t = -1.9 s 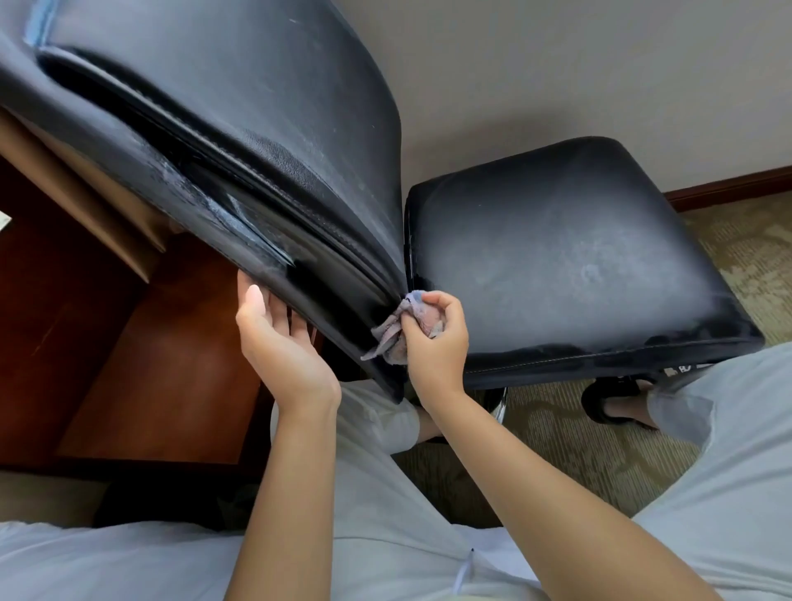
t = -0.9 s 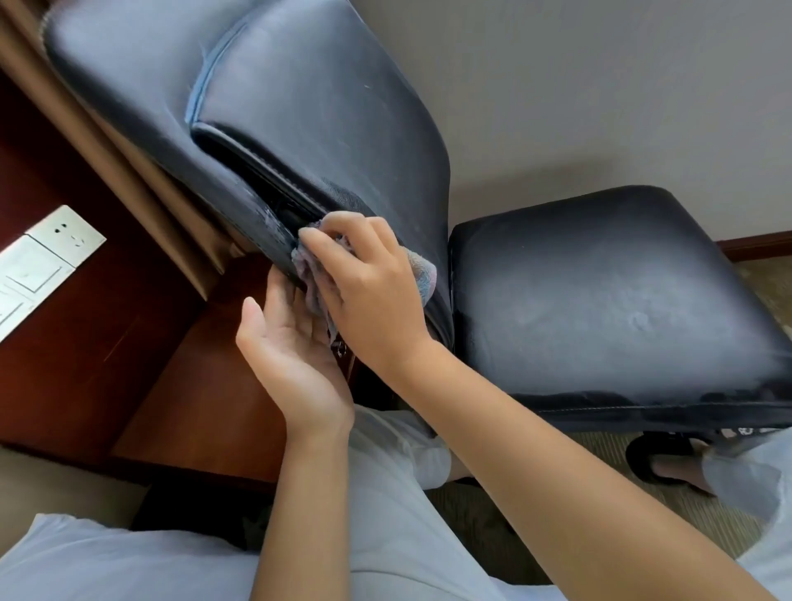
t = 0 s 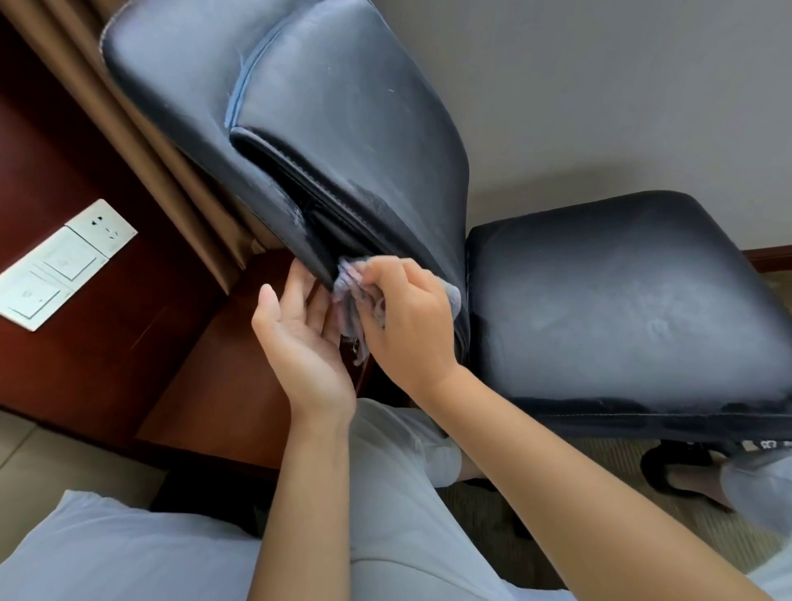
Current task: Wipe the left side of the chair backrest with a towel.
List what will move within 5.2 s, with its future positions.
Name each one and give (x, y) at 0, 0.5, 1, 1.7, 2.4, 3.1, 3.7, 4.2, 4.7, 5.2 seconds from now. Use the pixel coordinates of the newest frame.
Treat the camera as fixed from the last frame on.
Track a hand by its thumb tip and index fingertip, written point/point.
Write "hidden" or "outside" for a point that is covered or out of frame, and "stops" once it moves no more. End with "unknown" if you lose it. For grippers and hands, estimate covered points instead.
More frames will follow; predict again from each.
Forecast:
small purple-gray towel: (363, 301) (422, 373) (472, 417) (365, 317) (312, 264) (347, 258) (342, 260) (329, 286) (339, 307) (282, 250)
left hand: (270, 284)/(324, 239) (282, 287)/(313, 245) (309, 277)/(340, 239) (285, 280)/(344, 257) (232, 247)/(304, 212) (243, 256)/(304, 215) (248, 258)/(304, 217) (247, 258)/(306, 221) (228, 255)/(304, 222) (199, 250)/(299, 222)
right hand: (362, 281)/(364, 272) (421, 368)/(427, 359) (472, 400)/(480, 399) (369, 296)/(365, 305) (326, 243)/(333, 257) (339, 248)/(340, 240) (341, 245)/(338, 255) (356, 251)/(357, 271) (354, 268)/(343, 270) (260, 181)/(266, 160)

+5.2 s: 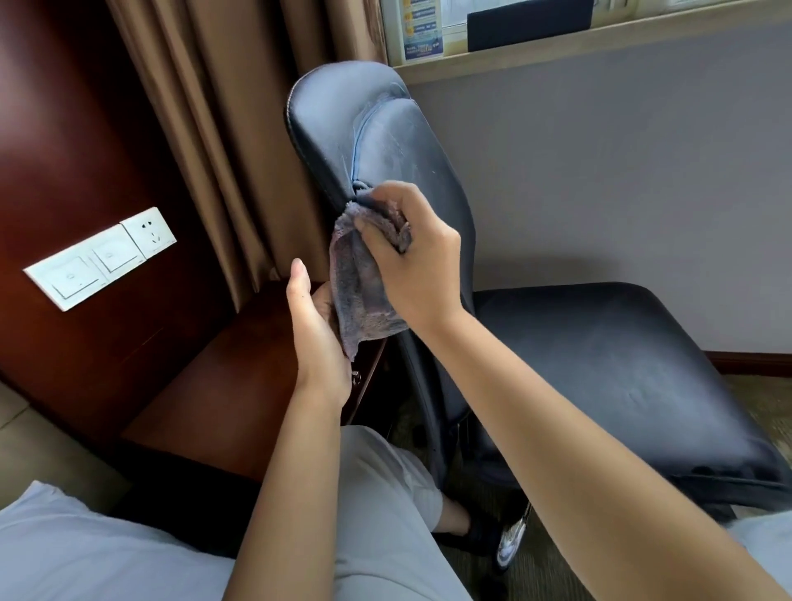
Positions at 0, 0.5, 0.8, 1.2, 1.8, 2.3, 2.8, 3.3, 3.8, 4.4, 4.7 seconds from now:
small purple-gray towel: (366, 270) (369, 260) (350, 235) (348, 250) (343, 238) (358, 268) (384, 275) (369, 252) (373, 248) (380, 236) (388, 242)
left hand: (302, 259)/(372, 254) (306, 218)/(374, 219) (295, 213)/(357, 203) (278, 185)/(341, 182) (313, 147)/(318, 171) (309, 152)/(335, 159) (319, 148)/(342, 187) (315, 160)/(329, 216) (315, 153)/(324, 215) (315, 155)/(327, 217) (318, 151)/(321, 219)
right hand: (364, 219)/(372, 206) (373, 219)/(367, 200) (352, 188)/(351, 170) (355, 213)/(349, 203) (349, 197)/(345, 190) (365, 240)/(361, 231) (392, 239)/(385, 220) (374, 200)/(360, 199) (383, 198)/(364, 200) (394, 186)/(354, 194) (400, 196)/(356, 187)

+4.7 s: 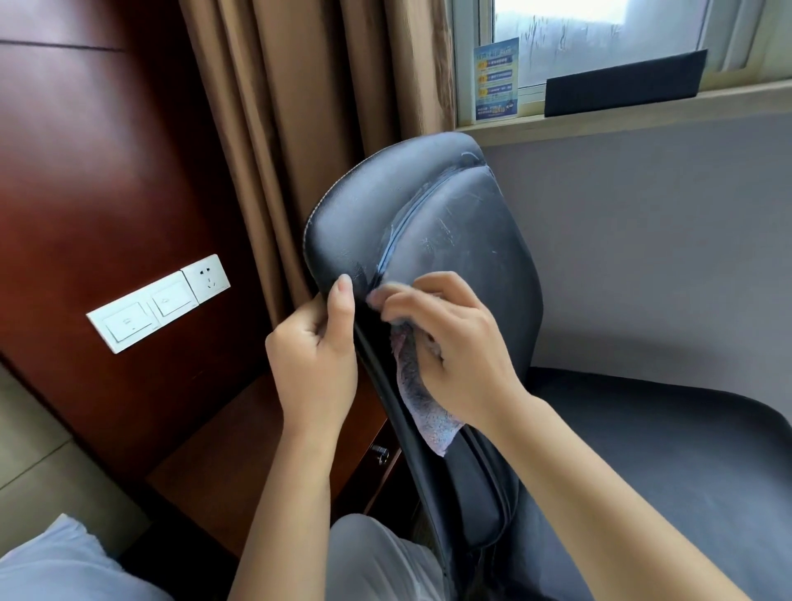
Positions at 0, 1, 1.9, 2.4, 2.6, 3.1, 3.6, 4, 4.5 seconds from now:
small purple-gray towel: (417, 377) (390, 361) (394, 353) (392, 340) (395, 324) (396, 315) (389, 351) (400, 333) (383, 331)
left hand: (342, 276)/(343, 339) (352, 268)/(355, 335) (347, 241)/(359, 286) (354, 223)/(360, 181) (350, 223)/(366, 196) (357, 207)/(366, 194) (343, 207)/(365, 194) (339, 215)/(366, 192) (336, 212)/(362, 198)
right hand: (439, 320)/(387, 308) (373, 277)/(366, 270) (376, 286)/(362, 272) (387, 277)/(381, 253) (383, 243)/(379, 235) (382, 231)/(373, 225) (376, 294)/(355, 288) (382, 255)/(359, 246) (367, 247)/(366, 244)

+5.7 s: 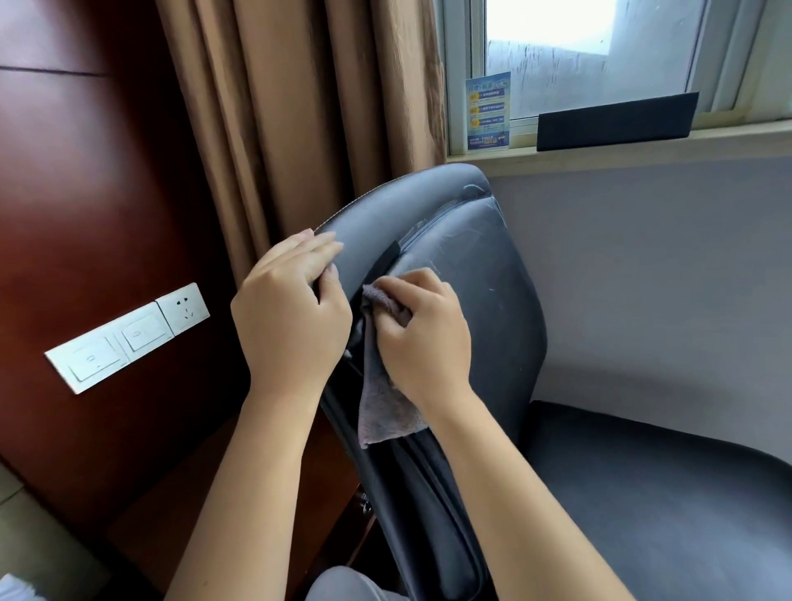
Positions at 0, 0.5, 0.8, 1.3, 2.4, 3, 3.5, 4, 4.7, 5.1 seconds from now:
small purple-gray towel: (385, 369) (388, 350) (368, 415) (382, 463) (374, 465) (373, 468) (376, 465) (368, 490) (379, 461) (399, 473)
left hand: (320, 263)/(338, 240) (318, 263)/(339, 243) (317, 264)/(344, 245) (319, 260)/(345, 248) (317, 267)/(344, 253) (318, 268)/(347, 259) (319, 266)/(346, 258) (317, 273)/(340, 247) (337, 286)/(341, 266) (344, 310)/(366, 291)
right hand: (377, 295)/(362, 282) (383, 283)/(369, 279) (359, 347)/(350, 330) (394, 408)/(389, 394) (383, 411)/(386, 396) (389, 407)/(386, 391) (390, 404)/(392, 398) (376, 450)/(370, 438) (395, 412)/(400, 395) (410, 431)/(412, 417)

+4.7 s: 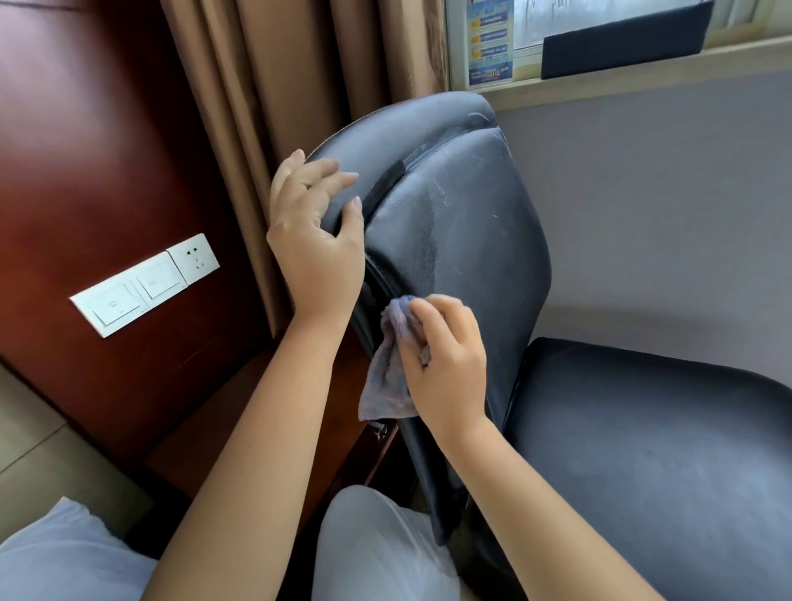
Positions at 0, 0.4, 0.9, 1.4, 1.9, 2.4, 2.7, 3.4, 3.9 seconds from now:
small purple-gray towel: (392, 362) (411, 372) (428, 401) (453, 448) (455, 443) (455, 432) (465, 458) (443, 491) (443, 401)
left hand: (346, 198)/(350, 177) (354, 221)/(374, 202) (380, 251)/(382, 237) (407, 316)/(419, 292) (423, 351)/(439, 344) (435, 368)/(449, 363) (434, 368)/(449, 366) (431, 367)/(449, 369) (407, 336)/(424, 324)
right hand: (406, 319)/(410, 304) (420, 335)/(421, 324) (437, 372)/(441, 356) (466, 429)/(471, 410) (474, 424)/(476, 410) (468, 420)/(469, 401) (476, 449)/(483, 427) (460, 475)/(463, 468) (448, 391)/(449, 371)

